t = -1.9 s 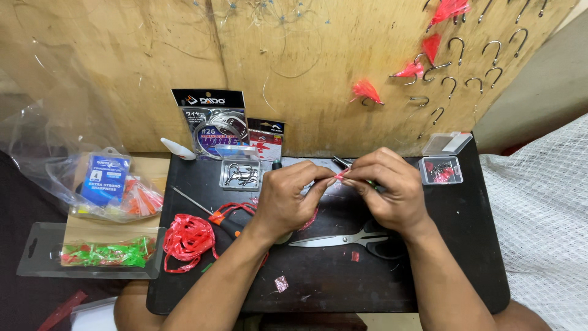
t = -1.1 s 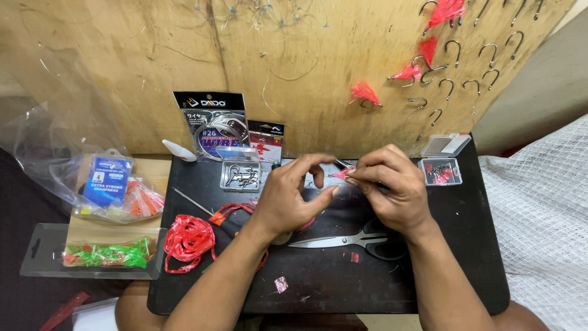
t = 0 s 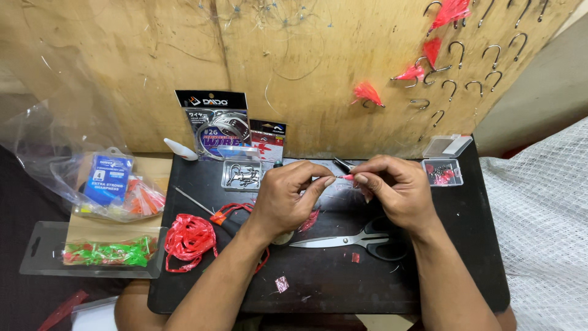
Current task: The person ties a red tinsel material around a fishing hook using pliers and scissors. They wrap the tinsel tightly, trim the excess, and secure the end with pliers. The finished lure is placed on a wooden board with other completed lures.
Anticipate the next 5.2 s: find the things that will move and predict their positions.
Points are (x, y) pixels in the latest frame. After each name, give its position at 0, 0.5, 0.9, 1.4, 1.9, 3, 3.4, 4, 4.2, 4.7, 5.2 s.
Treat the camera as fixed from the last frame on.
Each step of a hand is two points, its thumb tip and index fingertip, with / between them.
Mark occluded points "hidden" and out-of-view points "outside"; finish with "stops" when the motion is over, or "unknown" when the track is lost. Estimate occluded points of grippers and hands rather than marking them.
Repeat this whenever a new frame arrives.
red tinsel lure on fishing line: (350, 178) (349, 175) (352, 173) (354, 176) (355, 179) (354, 176) (353, 172) (352, 173) (345, 164) (342, 169) (368, 169)
left hand: (331, 177)/(336, 177) (333, 176)/(337, 173) (331, 174)/(336, 169) (332, 174)/(336, 169) (331, 175)/(337, 173) (331, 173)/(335, 172) (330, 172)/(332, 169) (334, 174)/(338, 171) (323, 167)/(325, 163) (331, 179)/(330, 172) (332, 188)/(340, 171)
right hand: (358, 174)/(354, 172) (360, 175)/(359, 172) (340, 204)/(348, 146) (353, 192)/(358, 141) (348, 201)/(339, 158) (349, 186)/(351, 186) (376, 166)/(375, 161) (364, 171)/(363, 163) (412, 147)/(412, 138) (347, 168)/(347, 164) (373, 158)/(370, 149)

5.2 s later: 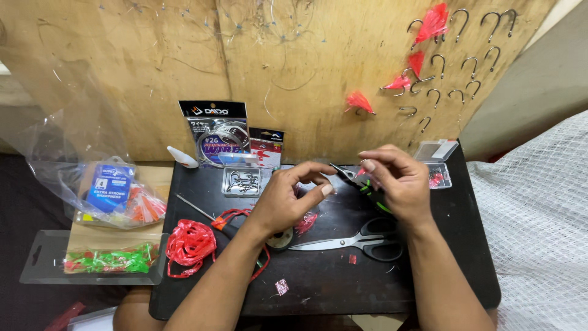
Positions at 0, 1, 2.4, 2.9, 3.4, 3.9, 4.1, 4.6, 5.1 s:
red tinsel lure on fishing line: (362, 172) (318, 156) (342, 165) (291, 138) (292, 142) (286, 124) (286, 131) (306, 146) (317, 161)
red tinsel lure on fishing line: (306, 222) (306, 222) (306, 222) (306, 222) (306, 222) (310, 212) (292, 235) (273, 209) (258, 201)
left hand: (329, 190)/(335, 174) (326, 177)/(320, 181) (339, 188)/(337, 189) (308, 162)/(309, 160) (318, 160)/(319, 150) (304, 149)/(310, 150) (318, 170)/(308, 129) (283, 175)/(282, 113) (247, 154)/(247, 97)
right hand: (366, 161)/(363, 153) (336, 181)/(348, 163) (361, 162)/(364, 161) (311, 194)/(309, 185) (314, 180)/(315, 176) (334, 164)/(337, 161) (350, 149)/(353, 143) (358, 143)/(359, 138) (357, 161)/(353, 155)

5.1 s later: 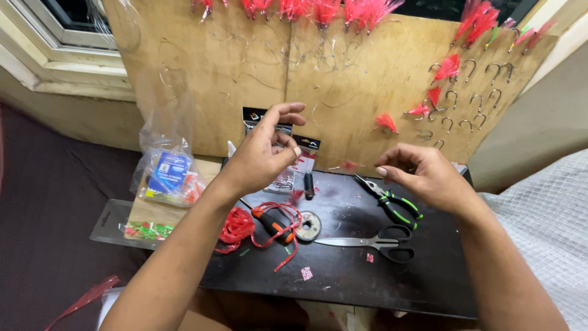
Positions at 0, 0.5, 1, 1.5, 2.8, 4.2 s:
red tinsel lure on fishing line: (349, 166) (341, 167) (338, 178) (341, 185) hidden (331, 194)
left hand: (296, 152)/(302, 108) (274, 144)/(284, 123) (275, 149)/(283, 127) (287, 162)/(288, 136) (350, 189)/(350, 185) (337, 175)/(335, 173)
right hand: (382, 172)/(378, 167) (380, 180)/(373, 172) (373, 177)/(368, 173) (376, 176)/(373, 174) (360, 182)/(357, 178) (390, 267)/(374, 235)

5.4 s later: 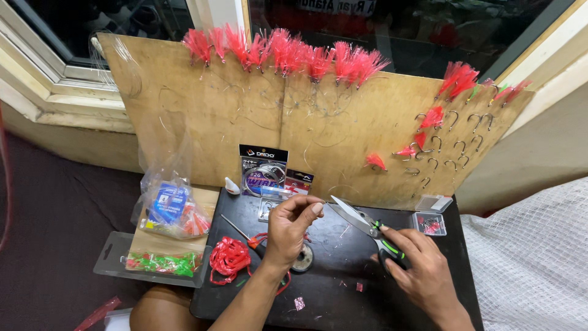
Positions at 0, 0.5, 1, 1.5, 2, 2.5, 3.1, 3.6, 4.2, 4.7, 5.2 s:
red tinsel lure on fishing line: hidden hidden hidden (305, 232) (304, 236) hidden hidden (355, 244) (367, 221) (409, 214) (424, 219)
red tinsel lure on fishing line: hidden hidden hidden hidden hidden hidden hidden hidden (319, 253) (324, 248) (329, 244)
black-handled scissors: (371, 230) (368, 229) (369, 231) (389, 256) (386, 268) (396, 289) stops
left hand: (320, 206)/(321, 203) (326, 214)/(325, 209) (330, 216)/(327, 216) (313, 201)/(314, 198) (316, 207)/(321, 203) (330, 218)/(334, 215) (340, 224)/(343, 224) (358, 229)/(359, 229) (337, 221)/(350, 200) (329, 228)/(343, 205) (300, 220)/(307, 210)
right hand: (380, 256)/(383, 229) (380, 252)/(378, 225) (380, 251)/(377, 229) (402, 277)/(401, 251) (408, 281)/(409, 277) (343, 226)/(343, 208) (404, 221)/(400, 220) (467, 203)/(461, 203) (506, 177)/(499, 181) (538, 172)/(527, 174) (566, 173)/(549, 176)

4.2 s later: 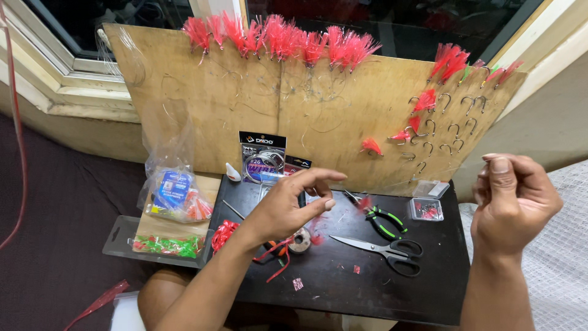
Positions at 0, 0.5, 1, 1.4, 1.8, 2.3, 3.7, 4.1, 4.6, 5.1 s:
red tinsel lure on fishing line: (364, 204) (404, 197) (419, 202) (392, 199) (423, 192) hidden (391, 221) stops
red tinsel lure on fishing line: (316, 234) (322, 230) (327, 226) (374, 220) (394, 226) hidden (371, 226) stops
round fishing line spool: (299, 240) (299, 240) (299, 240) (299, 240) (302, 240) (309, 219) (306, 194) (311, 204) (301, 193) (303, 194)
left hand: (331, 201)/(344, 180) (324, 208)/(338, 186) (298, 203)/(305, 193) (274, 216)/(282, 208) (311, 259)/(307, 228) (313, 237)/(304, 183) (309, 203)/(303, 178) (318, 220)/(318, 187) (310, 205)/(302, 179) (307, 207)/(298, 183)
right hand: (498, 156)/(491, 161) (529, 150)/(519, 153) (556, 151)/(541, 154) (545, 143)/(535, 148) (510, 155)/(510, 161) (356, 217)/(353, 200) (317, 226)/(311, 186) (331, 228)/(328, 229) (311, 239)/(311, 243) (313, 235)/(310, 239)

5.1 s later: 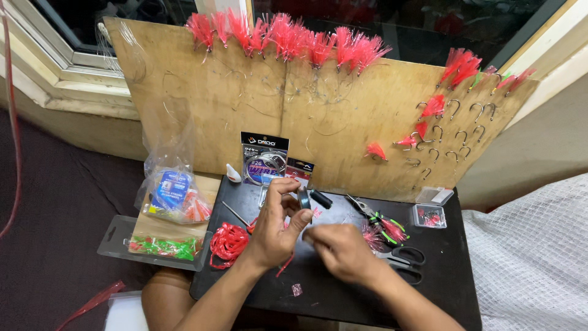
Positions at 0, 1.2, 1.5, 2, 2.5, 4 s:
round fishing line spool: (304, 200) (321, 233) (321, 235) (324, 236) (324, 233) (299, 245)
left hand: (307, 213)/(299, 187) (318, 243)/(323, 219) (320, 251)/(322, 217) (319, 251)/(323, 242) (312, 246)/(324, 237) (307, 261)/(304, 233)
right hand: (313, 241)/(309, 245) (332, 216)/(332, 222) (328, 217)/(326, 221) (334, 216)/(337, 221) (335, 216)/(339, 221) (378, 240)/(367, 225)

